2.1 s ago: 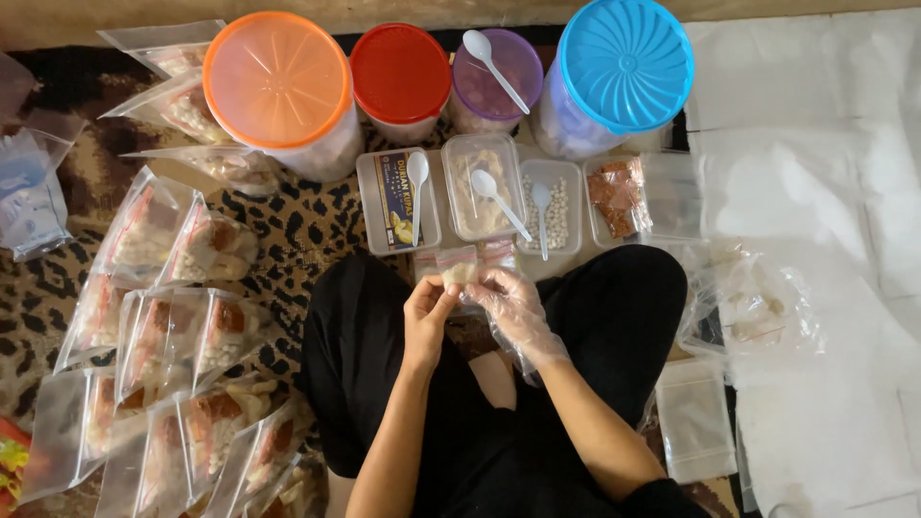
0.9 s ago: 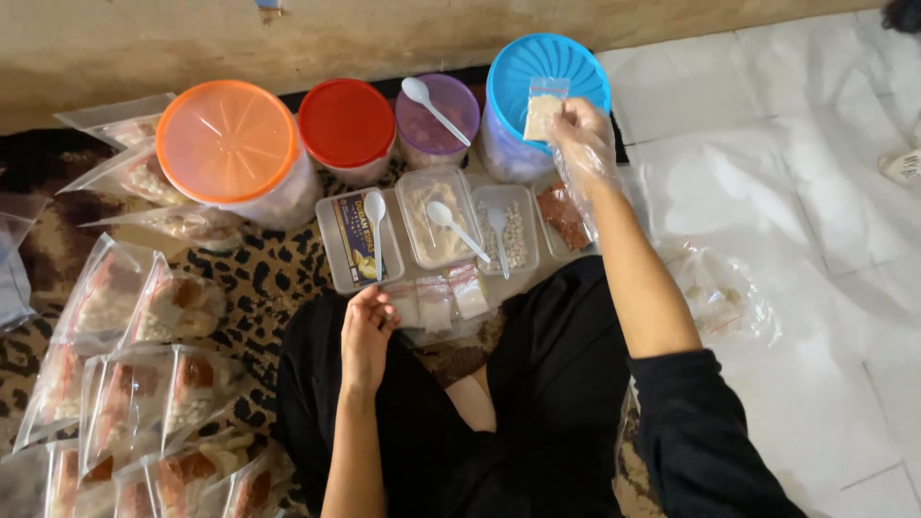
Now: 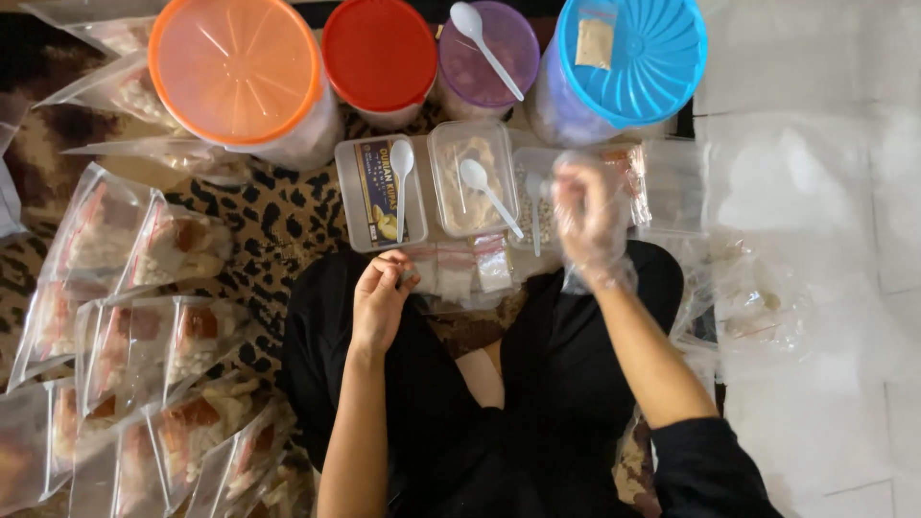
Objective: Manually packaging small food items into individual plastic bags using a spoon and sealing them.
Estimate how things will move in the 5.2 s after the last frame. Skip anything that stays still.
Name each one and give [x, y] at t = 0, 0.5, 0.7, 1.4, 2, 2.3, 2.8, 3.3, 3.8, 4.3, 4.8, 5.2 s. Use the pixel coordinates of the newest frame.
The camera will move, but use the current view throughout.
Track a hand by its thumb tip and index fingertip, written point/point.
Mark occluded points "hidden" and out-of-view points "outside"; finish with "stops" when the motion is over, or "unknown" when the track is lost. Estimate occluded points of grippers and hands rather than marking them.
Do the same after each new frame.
small clear zip bag: hidden hidden [456, 273] [497, 303] [422, 273] [442, 278] [470, 277] [490, 303] [501, 284] [534, 273] [496, 294] [483, 312]
left hand: [383, 266]/[395, 275] [330, 263]/[382, 234] [333, 262]/[383, 236] [428, 304]/[436, 294] [386, 271]/[394, 263] [392, 267]/[402, 260] [398, 269]/[408, 263] [462, 306]/[466, 306] [453, 276]/[452, 281] [448, 251]/[452, 255] [461, 293]/[469, 288] [454, 325]/[458, 316]
right hand: [554, 183]/[558, 169] [451, 279]/[451, 271] [465, 277]/[470, 261] [509, 297]/[507, 294] [411, 286]/[418, 281] [446, 298]/[448, 280] [484, 272]/[482, 270] [516, 277]/[516, 291] [529, 275]/[528, 282] [564, 280]/[565, 279] [522, 291]/[522, 296] [504, 308]/[505, 309]

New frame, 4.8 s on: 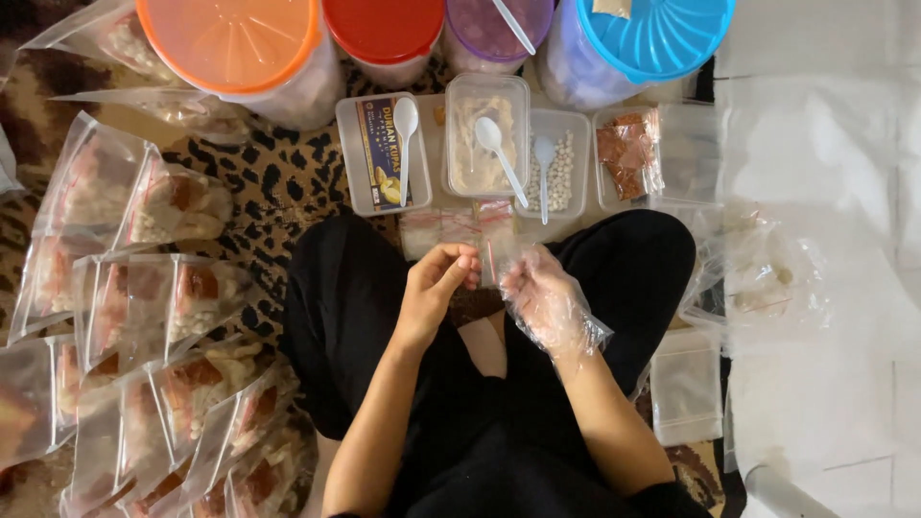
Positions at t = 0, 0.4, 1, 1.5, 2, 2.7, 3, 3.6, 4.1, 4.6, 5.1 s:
small clear zip bag: [502, 260] [489, 277] [512, 273] [474, 287] [473, 295] [470, 296] [472, 295] [471, 290] [464, 283] [426, 269] [413, 232]
left hand: [467, 258]/[474, 253] [459, 289]/[463, 281] [460, 287]/[459, 287] [468, 299]/[465, 300] [478, 324]/[471, 273] [489, 325]/[478, 279] [492, 324]/[479, 282] [484, 313]/[474, 275] [482, 299]/[474, 265] [399, 267]/[425, 239] [399, 223]/[402, 204]
right hand: [530, 257]/[529, 263] [511, 273]/[512, 274] [503, 268]/[522, 244] [476, 280]/[485, 287] [486, 295]/[485, 266] [483, 293]/[484, 264] [488, 290]/[484, 261] [482, 290]/[480, 248] [480, 276]/[484, 247] [526, 253]/[525, 242] [553, 229]/[559, 199]

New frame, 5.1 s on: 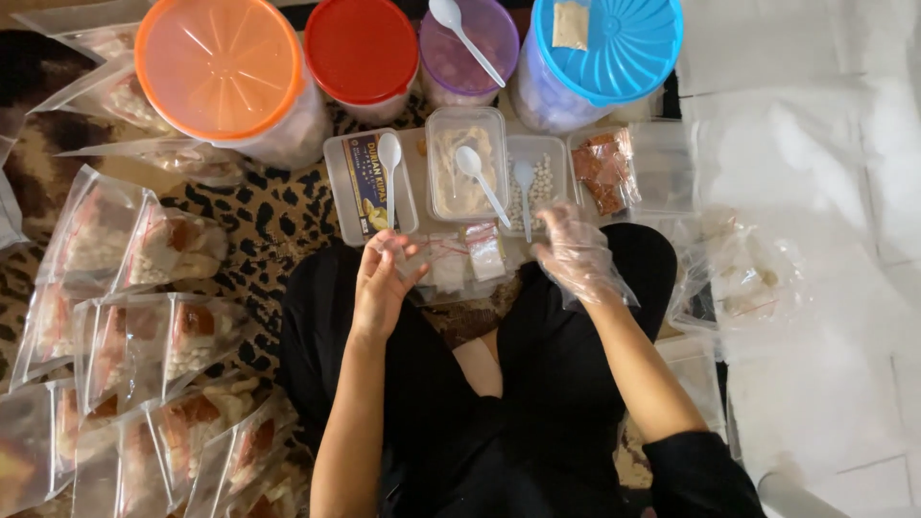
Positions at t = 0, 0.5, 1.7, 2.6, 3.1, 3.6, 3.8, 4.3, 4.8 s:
small clear zip bag: [400, 259] [402, 254] [402, 256] [404, 253] [406, 254] [414, 255] [443, 259] [499, 222] [529, 200]
clear rectangular container lid: [534, 184] [535, 180] [496, 175] [468, 162] stops
pale blue-white plastic spoon: [525, 194] [525, 194] [525, 194] [525, 194] [530, 186] [567, 168] [557, 185] [564, 188] [570, 191]
left hand: [386, 252]/[389, 233] [385, 249]/[388, 229] [385, 252]/[388, 228] [392, 251]/[393, 230] [394, 250]/[396, 230] [411, 258]/[404, 234] [448, 265]/[434, 236] [519, 236]/[505, 204] [547, 210]/[531, 176]
right hand: [536, 248]/[539, 220] [519, 234]/[522, 220] [503, 211]/[499, 216] [537, 161]/[524, 150] [554, 230]/[537, 220] [596, 170]/[590, 165] [604, 157]/[588, 164] [600, 159]/[583, 187] [609, 167]/[603, 169]

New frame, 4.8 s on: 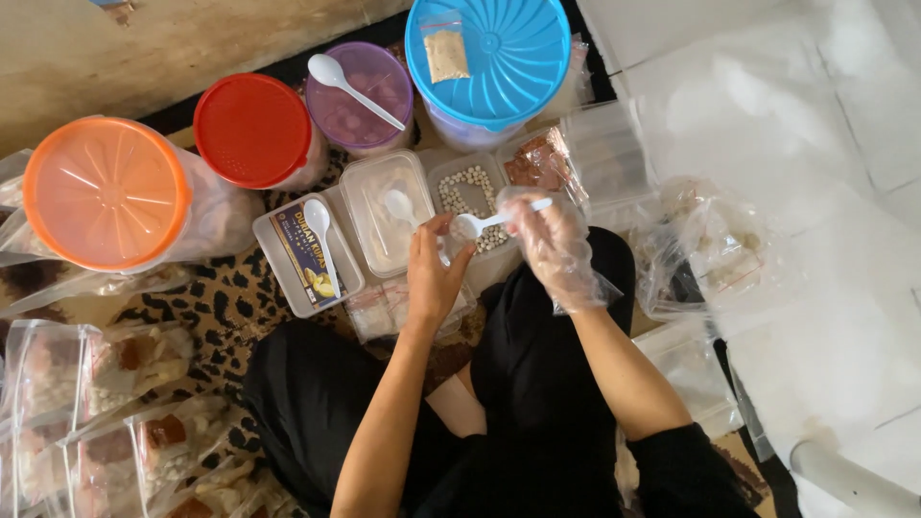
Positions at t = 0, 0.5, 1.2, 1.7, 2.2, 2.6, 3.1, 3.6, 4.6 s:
small clear zip bag: [452, 242] [418, 236] [423, 242] [424, 244] [424, 245] [427, 243] [438, 242] [442, 243] [422, 240]
pale blue-white plastic spoon: [494, 220] [489, 201] [503, 205] [499, 186] [512, 202] [515, 205] [524, 198] [501, 222] [502, 186]
left hand: [473, 247]/[447, 217] [430, 241]/[406, 214] [443, 249]/[419, 218] [443, 250]/[418, 218] [443, 251]/[418, 218] [447, 251]/[422, 219] [463, 250]/[439, 219] [465, 250]/[438, 217] [436, 248]/[411, 215]
right hand: [508, 202]/[504, 203] [501, 181]/[497, 192] [515, 178]/[513, 196] [514, 178]/[502, 177] [514, 184]/[514, 188] [529, 177]/[522, 194] [553, 163]/[538, 185] [519, 213]/[508, 210] [522, 174]/[512, 176]

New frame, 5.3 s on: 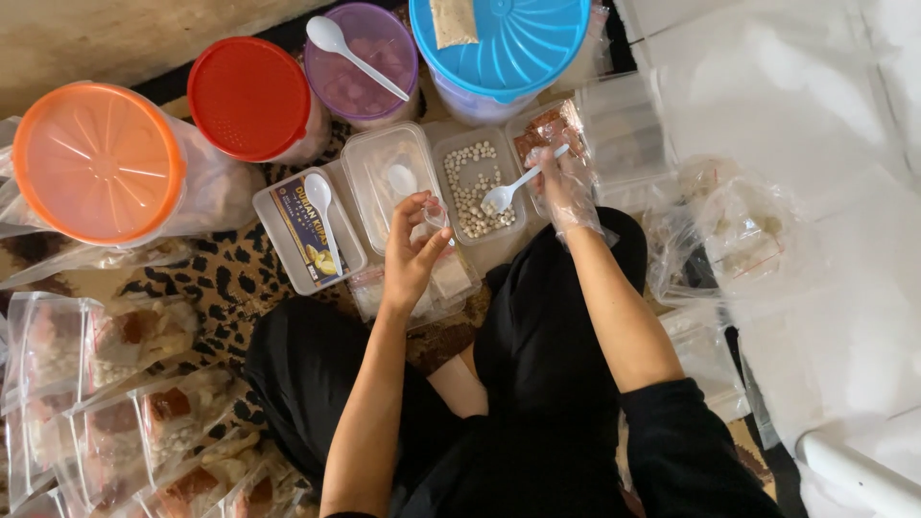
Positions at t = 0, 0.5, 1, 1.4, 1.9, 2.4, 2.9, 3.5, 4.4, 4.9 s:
pale blue-white plastic spoon: [521, 181] [515, 176] [510, 181] [513, 181] [528, 180] [534, 166] [505, 189] [530, 179] [506, 191] [511, 195]
right hand: [539, 151]/[525, 171] [533, 148]/[522, 161] [509, 163]/[505, 172] [523, 153]/[518, 173] [558, 146]/[542, 166] [562, 155]/[549, 158] [512, 171]/[506, 186] [553, 150]/[540, 163] [513, 183]/[506, 186] [519, 170]/[511, 184]

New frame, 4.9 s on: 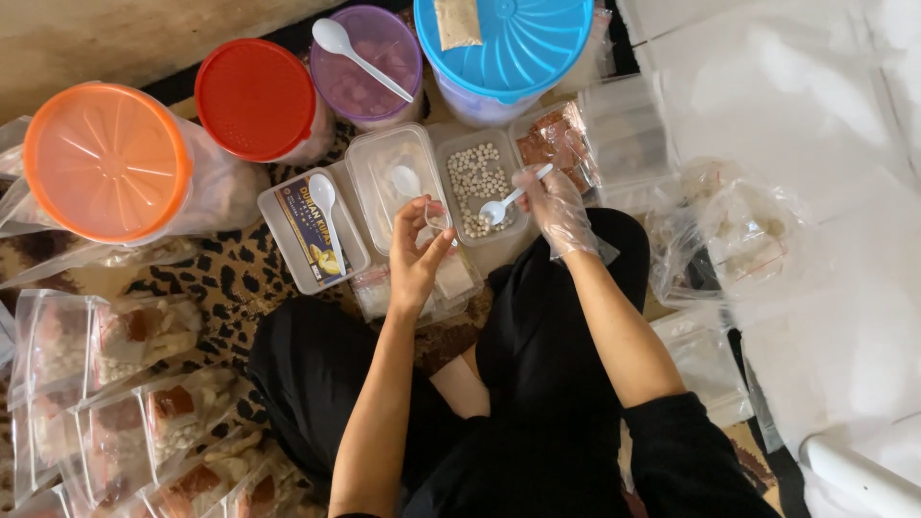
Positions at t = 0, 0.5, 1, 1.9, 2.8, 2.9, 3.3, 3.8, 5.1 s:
pale blue-white plastic spoon: [512, 197] [534, 184] [519, 180] [513, 194] [519, 176] [515, 175] [497, 200] [503, 200] [487, 212]
left hand: [455, 231]/[425, 198] [470, 234]/[445, 201] [469, 231]/[442, 196] [460, 230]/[433, 196] [458, 230]/[428, 196] [453, 227]/[422, 196] [456, 228]/[426, 198] [457, 232]/[427, 202] [423, 234]/[435, 194]
right hand: [520, 173]/[513, 186] [564, 151]/[547, 170] [539, 169]/[525, 170] [523, 164]/[521, 194] [537, 163]/[525, 166] [537, 161]/[526, 165] [506, 179]/[500, 196] [517, 175]/[506, 190] [504, 231]/[486, 226]

